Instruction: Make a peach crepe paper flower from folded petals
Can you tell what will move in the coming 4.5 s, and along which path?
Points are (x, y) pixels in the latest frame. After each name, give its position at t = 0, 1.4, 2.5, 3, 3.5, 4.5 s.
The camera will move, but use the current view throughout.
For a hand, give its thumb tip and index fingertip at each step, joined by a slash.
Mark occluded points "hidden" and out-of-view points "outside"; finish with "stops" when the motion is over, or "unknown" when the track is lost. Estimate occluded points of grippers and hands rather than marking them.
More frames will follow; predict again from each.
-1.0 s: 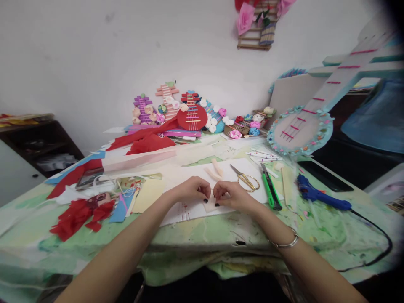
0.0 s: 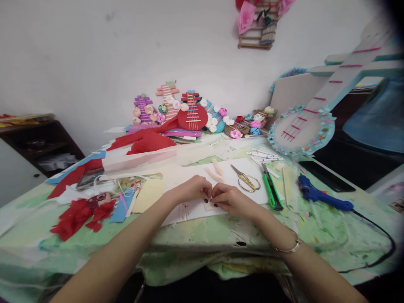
left hand: (207, 197)/(209, 199) (209, 200)/(214, 205) (207, 234)/(210, 216) (221, 237)/(215, 210) (225, 239)/(217, 209) (221, 235)/(220, 210)
right hand: (215, 203)/(208, 207) (217, 203)/(209, 207) (219, 203)/(211, 207) (220, 198)/(217, 198) stops

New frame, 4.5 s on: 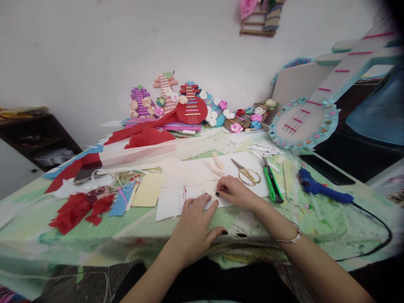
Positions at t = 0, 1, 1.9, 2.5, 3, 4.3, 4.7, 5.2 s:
left hand: (222, 227)/(220, 203) (207, 194)/(211, 194) (216, 201)/(212, 194) (209, 194)/(209, 195) (208, 194)/(209, 194) (207, 193)/(209, 194) (207, 192)/(209, 191) (206, 192)/(207, 188)
right hand: (219, 193)/(219, 193) (218, 194)/(218, 200) (226, 186)/(226, 184) (225, 208)/(216, 201) (227, 211)/(215, 203) stops

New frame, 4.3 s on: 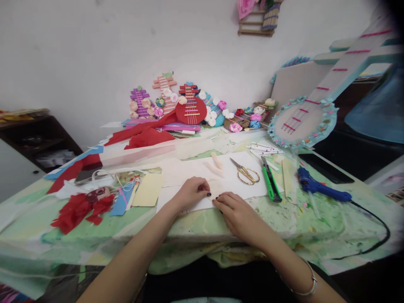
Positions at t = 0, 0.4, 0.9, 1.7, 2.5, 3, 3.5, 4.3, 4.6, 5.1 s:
peach crepe paper piece: (214, 192) (214, 191) (213, 191) (215, 194) (205, 194) (206, 194) (208, 193) (204, 194) stops
left hand: (206, 193)/(208, 193) (206, 192)/(208, 191) (205, 191)/(206, 188) (207, 204)/(211, 197) (205, 211)/(211, 203) (202, 195)/(208, 185) (204, 196)/(211, 183) (191, 198)/(194, 199) (191, 195)/(193, 198) (192, 194)/(192, 197)
right hand: (224, 212)/(211, 203) (223, 212)/(210, 204) (223, 213)/(212, 205) (229, 198)/(223, 194) (220, 205)/(215, 205) (212, 201)/(209, 198) (213, 193)/(212, 195) (216, 195)/(215, 197) stops

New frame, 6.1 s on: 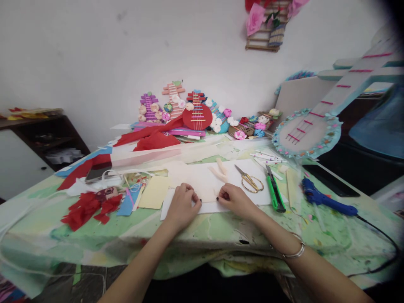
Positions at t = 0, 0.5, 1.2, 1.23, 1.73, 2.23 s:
left hand: (196, 199)/(196, 202) (196, 198)/(196, 202) (197, 199)/(198, 199) (197, 199)/(198, 197) (203, 205)/(206, 207) (211, 219)/(213, 202)
right hand: (221, 198)/(221, 201) (221, 198)/(222, 201) (221, 198)/(219, 198) (221, 198)/(218, 198) (217, 204)/(217, 207) (221, 212)/(219, 205)

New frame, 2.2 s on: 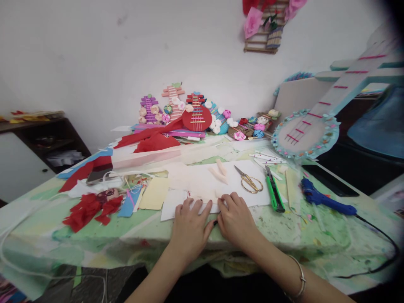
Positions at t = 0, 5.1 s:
left hand: (211, 220)/(213, 203) (205, 203)/(214, 201)

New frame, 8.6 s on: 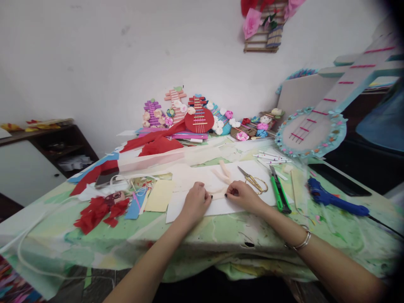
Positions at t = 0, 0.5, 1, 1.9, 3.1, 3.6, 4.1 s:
peach crepe paper piece: (218, 194) (217, 195) (217, 195) (217, 195) (217, 196) (219, 194) (215, 182)
left hand: (208, 195)/(208, 200) (206, 196)/(207, 200) (206, 198)/(207, 201) (219, 215)/(215, 205) (215, 215)/(212, 201) (215, 202)/(212, 188) (213, 189)/(213, 184)
right hand: (228, 194)/(228, 197) (229, 195)/(229, 197) (229, 195)/(229, 197) (230, 201)/(224, 204) (231, 203)/(228, 204) (231, 191)/(224, 192) (217, 187)/(213, 184)

